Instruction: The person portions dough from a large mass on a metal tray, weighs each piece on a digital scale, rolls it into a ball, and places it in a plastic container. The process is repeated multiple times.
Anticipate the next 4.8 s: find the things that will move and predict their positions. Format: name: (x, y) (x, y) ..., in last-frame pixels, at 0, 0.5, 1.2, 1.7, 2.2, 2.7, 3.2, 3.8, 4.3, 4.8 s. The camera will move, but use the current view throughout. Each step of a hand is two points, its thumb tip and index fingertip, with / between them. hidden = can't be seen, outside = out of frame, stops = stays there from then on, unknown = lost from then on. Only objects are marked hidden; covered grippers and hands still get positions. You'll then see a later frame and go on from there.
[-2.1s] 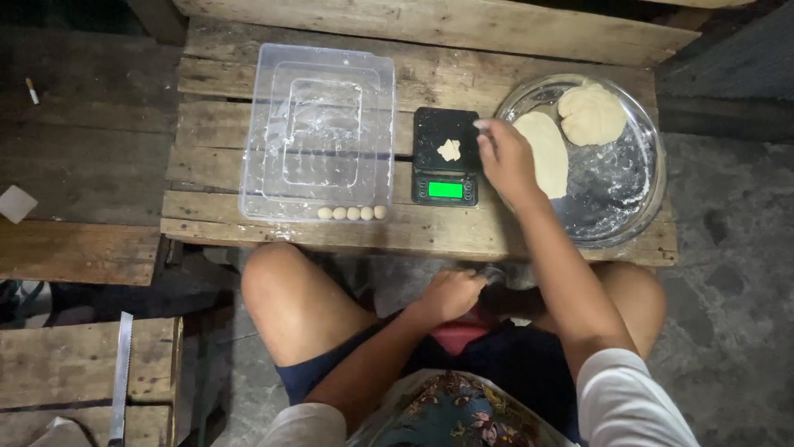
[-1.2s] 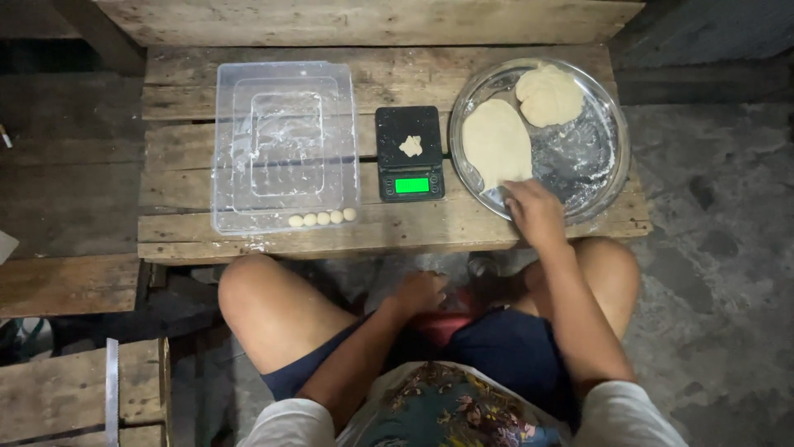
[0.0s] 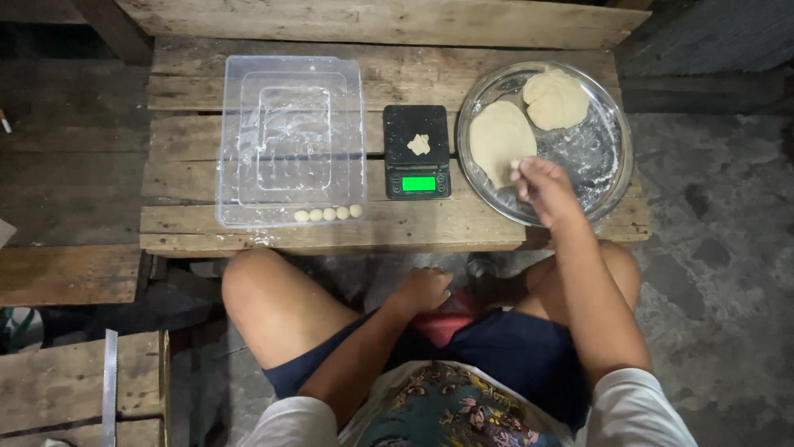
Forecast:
right hand: (523, 165)/(517, 167) (448, 139)/(450, 140) (492, 177)/(486, 166) (502, 192)/(492, 189) (499, 185)/(498, 184) (505, 169)/(505, 174) (447, 145)/(450, 144) (450, 132)/(450, 126) (509, 195)/(504, 180) (498, 185)/(495, 186)

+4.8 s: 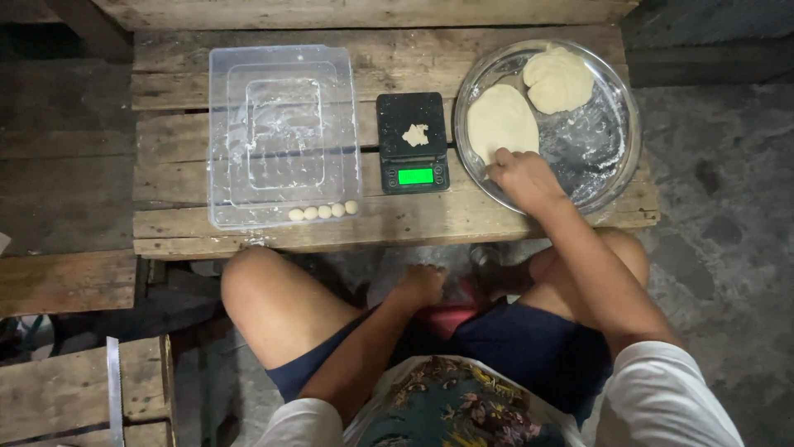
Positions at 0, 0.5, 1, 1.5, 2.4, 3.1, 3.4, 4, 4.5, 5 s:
right hand: (497, 175)/(494, 175) (494, 171)/(492, 170) (487, 138)/(495, 121) (430, 124)/(431, 119) (428, 127)/(428, 121) (360, 355)/(345, 301) (387, 330)/(383, 272) (496, 178)/(494, 178) (504, 168)/(505, 165) (504, 130)/(494, 134)

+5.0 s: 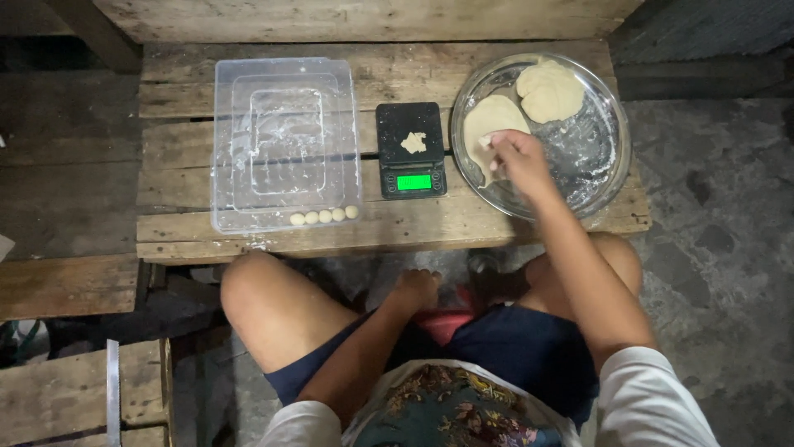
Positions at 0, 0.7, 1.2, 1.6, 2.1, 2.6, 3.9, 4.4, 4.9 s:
small dough portion: (413, 143) (413, 143) (413, 143) (413, 143) (413, 143) (413, 143) (435, 275) hidden hidden
left hand: (436, 294)/(432, 284) (438, 292)/(439, 279) (439, 286)/(441, 278) (437, 287)/(440, 282) (440, 291)/(442, 281) (440, 292)/(440, 284) (434, 247)/(441, 250) (468, 306)/(494, 274) (425, 282)/(422, 270)
right hand: (496, 140)/(487, 143) (428, 124)/(421, 122) (428, 123)/(419, 120) (409, 126)/(416, 125) (440, 111)/(446, 114) (505, 155)/(505, 155) (451, 291)/(445, 263) (479, 300)/(540, 241) (454, 275)/(453, 219)

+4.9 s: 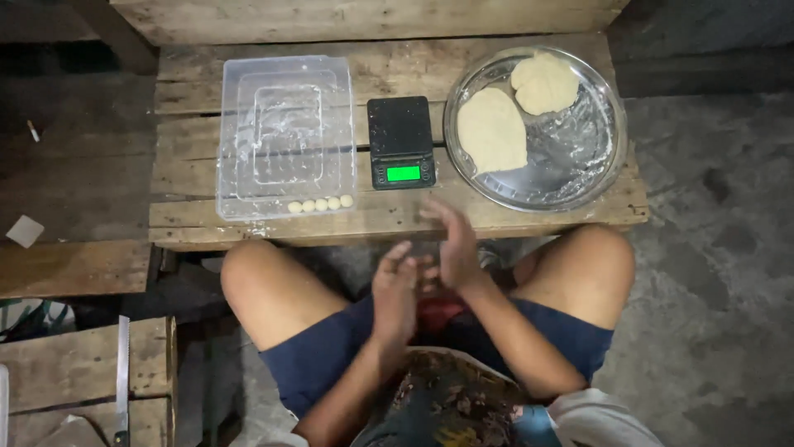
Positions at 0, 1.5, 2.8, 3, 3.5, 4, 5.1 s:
left hand: (410, 262)/(409, 252) (436, 273)/(436, 242) (384, 277)/(400, 242) (393, 257)/(411, 236) (380, 390)/(378, 298) (381, 317)/(404, 291) (447, 253)/(482, 237)
right hand: (432, 251)/(435, 200) (441, 321)/(458, 243) (410, 317)/(414, 234) (400, 322)/(405, 241) (394, 382)/(390, 291) (398, 399)/(404, 303) (440, 345)/(441, 270)

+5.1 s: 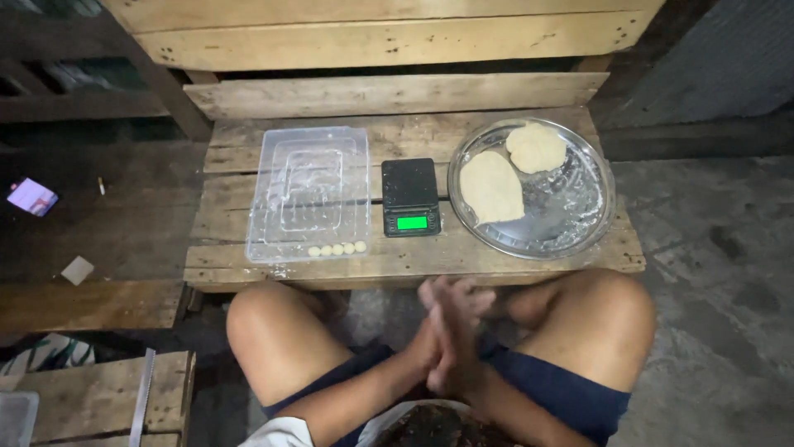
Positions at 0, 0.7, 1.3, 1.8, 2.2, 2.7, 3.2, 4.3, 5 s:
left hand: (448, 291)/(481, 280) (443, 291)/(428, 268) (405, 258)/(428, 253) (418, 286)/(443, 283) (408, 300)/(420, 266) (432, 308)/(444, 294) (430, 289)/(439, 279) (303, 257)/(298, 251) (306, 262)/(307, 253)
right hand: (438, 372)/(439, 302) (433, 308)/(428, 263) (392, 315)/(401, 272) (412, 294)/(429, 258) (406, 312)/(419, 274) (419, 312)/(427, 268) (419, 302)/(432, 261) (467, 269)/(472, 237) (446, 279)/(450, 249)

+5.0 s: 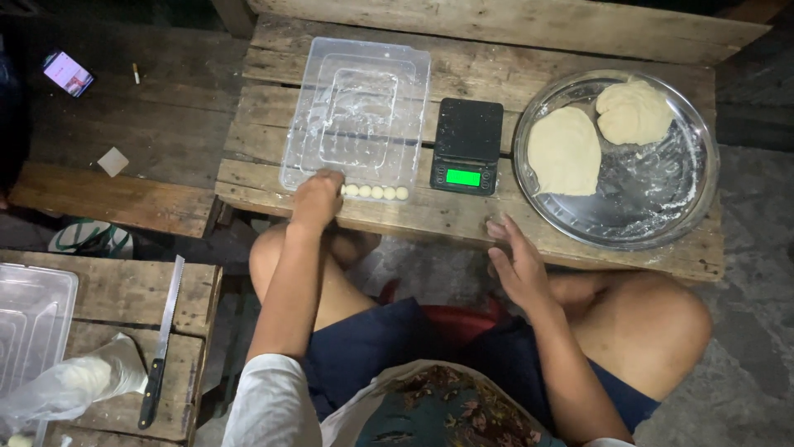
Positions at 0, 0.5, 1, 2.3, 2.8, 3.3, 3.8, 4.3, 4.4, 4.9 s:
left hand: (338, 196)/(340, 186) (332, 193)/(337, 189) (337, 212)/(327, 174) (540, 278)/(555, 238) (529, 280)/(554, 237) stops
right hand: (492, 249)/(503, 215) (490, 251)/(500, 218) (486, 252)/(496, 220) (557, 189)/(550, 166) (570, 186)/(566, 147) (568, 199)/(554, 156) (565, 207)/(546, 177) (554, 209)/(541, 200) (552, 211)/(540, 206) (551, 199)/(555, 187)

